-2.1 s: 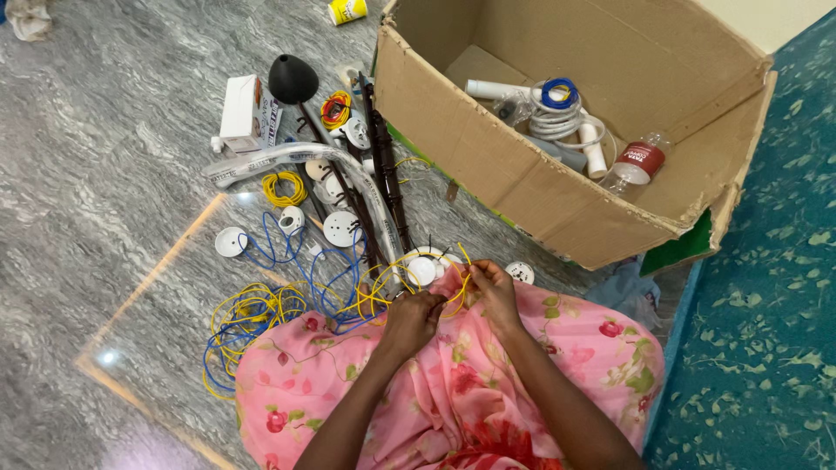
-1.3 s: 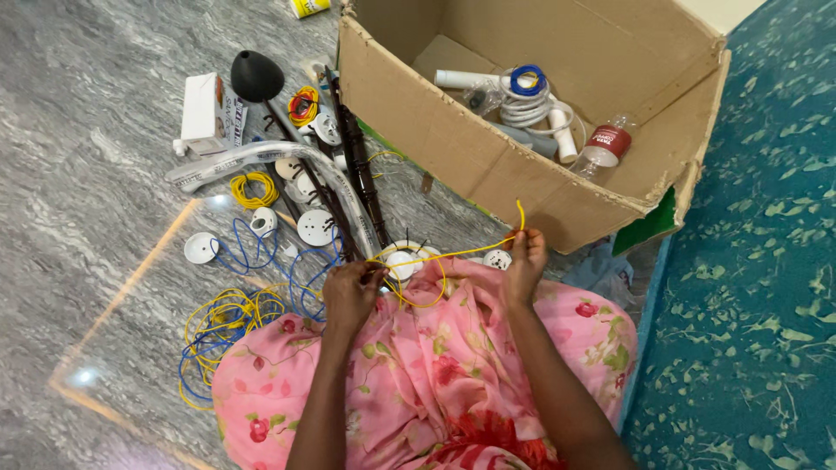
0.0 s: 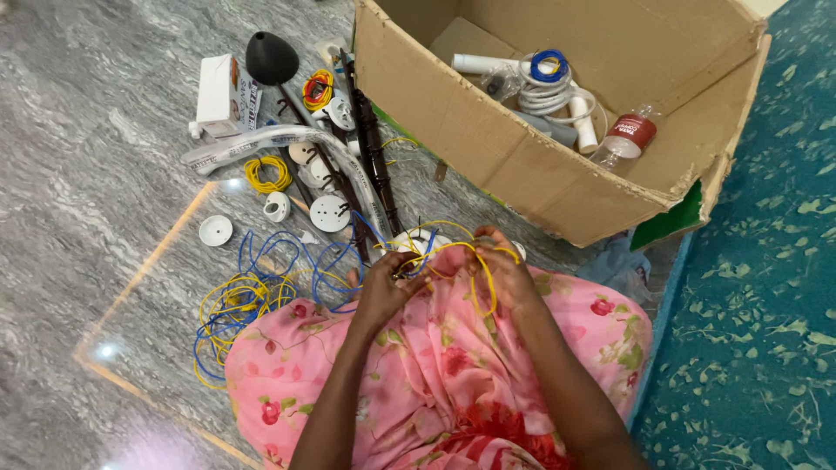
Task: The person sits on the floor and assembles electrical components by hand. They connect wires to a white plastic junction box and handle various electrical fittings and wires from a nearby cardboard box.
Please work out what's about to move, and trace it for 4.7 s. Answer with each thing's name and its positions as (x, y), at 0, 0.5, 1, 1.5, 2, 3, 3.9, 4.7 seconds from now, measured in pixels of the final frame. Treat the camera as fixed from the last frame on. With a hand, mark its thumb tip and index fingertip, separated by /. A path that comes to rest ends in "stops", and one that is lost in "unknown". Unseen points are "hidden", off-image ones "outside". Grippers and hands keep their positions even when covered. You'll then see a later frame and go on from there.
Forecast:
loose yellow and blue wires: (428, 256) (422, 260) (414, 257) (412, 260) (419, 262) (452, 264) (321, 249) (287, 252)
left hand: (426, 278)/(414, 260) (404, 272)/(396, 254) (385, 261)/(388, 248) (378, 258)/(381, 248) (390, 275)/(396, 258) (411, 272)/(407, 268) (226, 292)/(236, 288) (287, 249)/(261, 241)
right hand: (478, 250)/(475, 233) (492, 235)/(494, 218) (470, 248)/(462, 232) (453, 258)/(441, 252) (474, 242)/(462, 237) (531, 233)/(534, 231) (446, 262)/(453, 238) (440, 246)/(444, 234)

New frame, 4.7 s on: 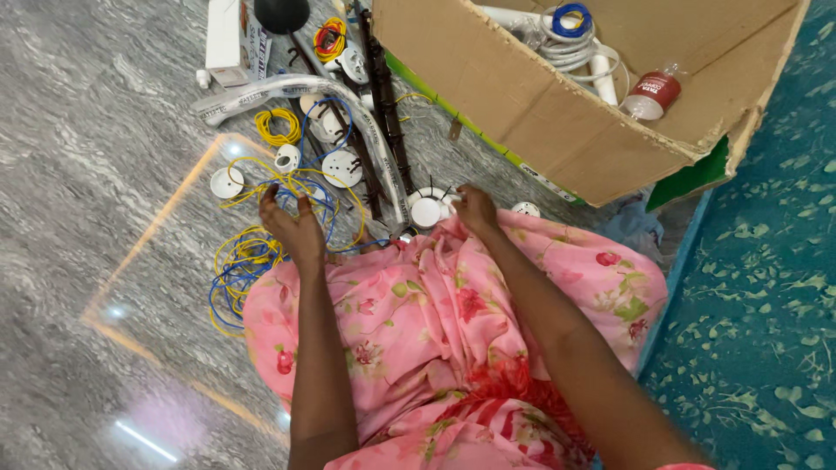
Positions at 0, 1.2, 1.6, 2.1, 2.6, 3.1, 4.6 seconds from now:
white pipe elbow with black zip ties: (432, 193) (435, 205) (436, 215) (441, 222) (437, 216) (441, 221) (424, 212)
left hand: (303, 197)/(277, 187) (402, 211)/(427, 214) (419, 226)/(433, 239) (434, 230)/(438, 246) (425, 225)/(432, 240) (426, 238)/(441, 239) (433, 237)/(430, 240)
right hand: (452, 204)/(457, 192) (468, 213)/(464, 194) (463, 212)/(467, 192) (464, 212)/(462, 205) (466, 208)/(466, 201) (471, 212)/(467, 215) (441, 232)/(443, 225)

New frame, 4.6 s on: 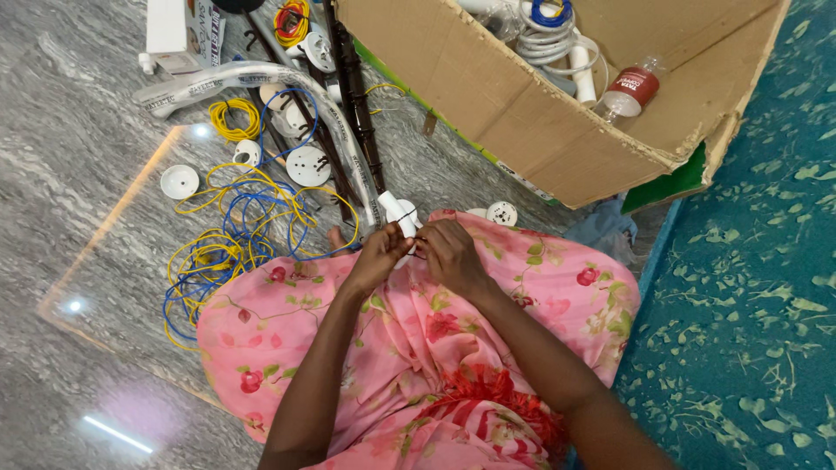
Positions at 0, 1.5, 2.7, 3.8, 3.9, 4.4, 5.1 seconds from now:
white pipe elbow with black zip ties: (402, 221) (392, 211) (409, 231) (415, 232) stops
left hand: (414, 242)/(410, 245) (397, 226)/(402, 219) (397, 223)/(418, 244) (412, 246)/(423, 239) (413, 247)/(422, 241) (416, 246)/(423, 242) (409, 237)/(420, 246)

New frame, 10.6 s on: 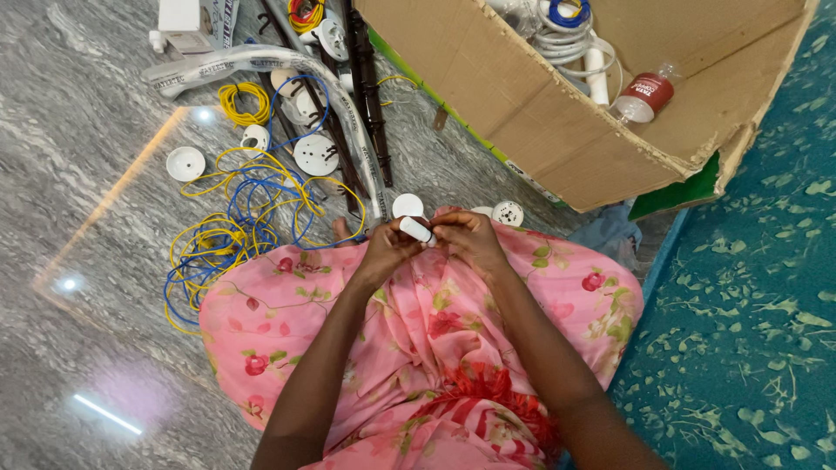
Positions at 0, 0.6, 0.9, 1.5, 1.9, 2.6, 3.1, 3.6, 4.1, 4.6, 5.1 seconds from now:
left hand: (423, 246)/(427, 225) (419, 237)/(416, 196) stops

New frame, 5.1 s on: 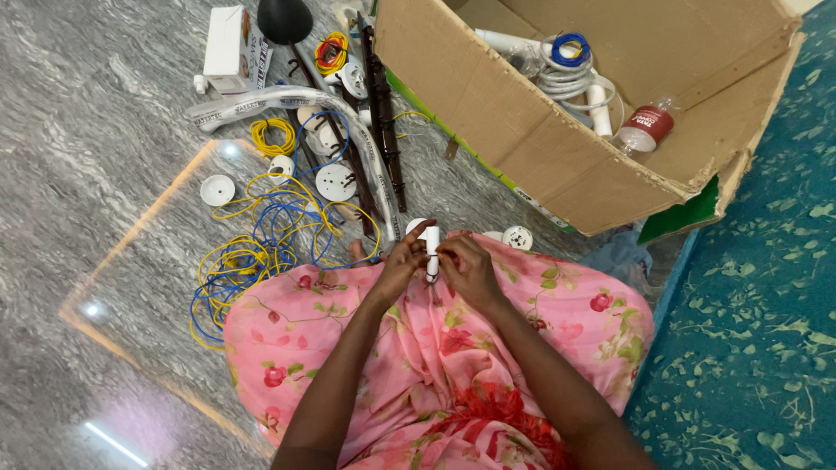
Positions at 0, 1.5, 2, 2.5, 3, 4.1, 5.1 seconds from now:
left hand: (429, 257)/(433, 221) (424, 254)/(429, 220) (427, 254)/(428, 219) (429, 257)/(428, 219) (432, 259)/(431, 221) (428, 249)/(420, 216) (426, 239)/(423, 230)

